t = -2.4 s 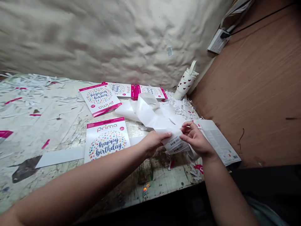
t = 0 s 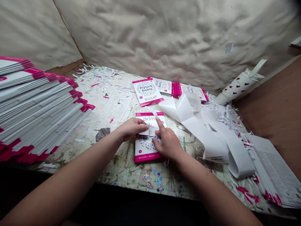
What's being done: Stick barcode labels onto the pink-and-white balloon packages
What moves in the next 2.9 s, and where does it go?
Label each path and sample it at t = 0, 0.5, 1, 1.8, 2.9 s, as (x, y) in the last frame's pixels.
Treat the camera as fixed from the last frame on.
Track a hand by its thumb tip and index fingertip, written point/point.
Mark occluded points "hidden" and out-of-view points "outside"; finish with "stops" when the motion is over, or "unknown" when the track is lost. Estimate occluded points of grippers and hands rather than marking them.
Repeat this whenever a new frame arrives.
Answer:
barcode label: (153, 113) (157, 122) (159, 124) (157, 131) (156, 132)
left hand: (153, 129)/(148, 130) (153, 130)/(152, 130) (153, 128)/(155, 132) (158, 151)/(155, 136) (159, 153)/(158, 139)
right hand: (154, 139)/(157, 117) (162, 143)/(158, 124) (161, 144)/(159, 125) (158, 128)/(164, 129) (159, 130)/(164, 127)

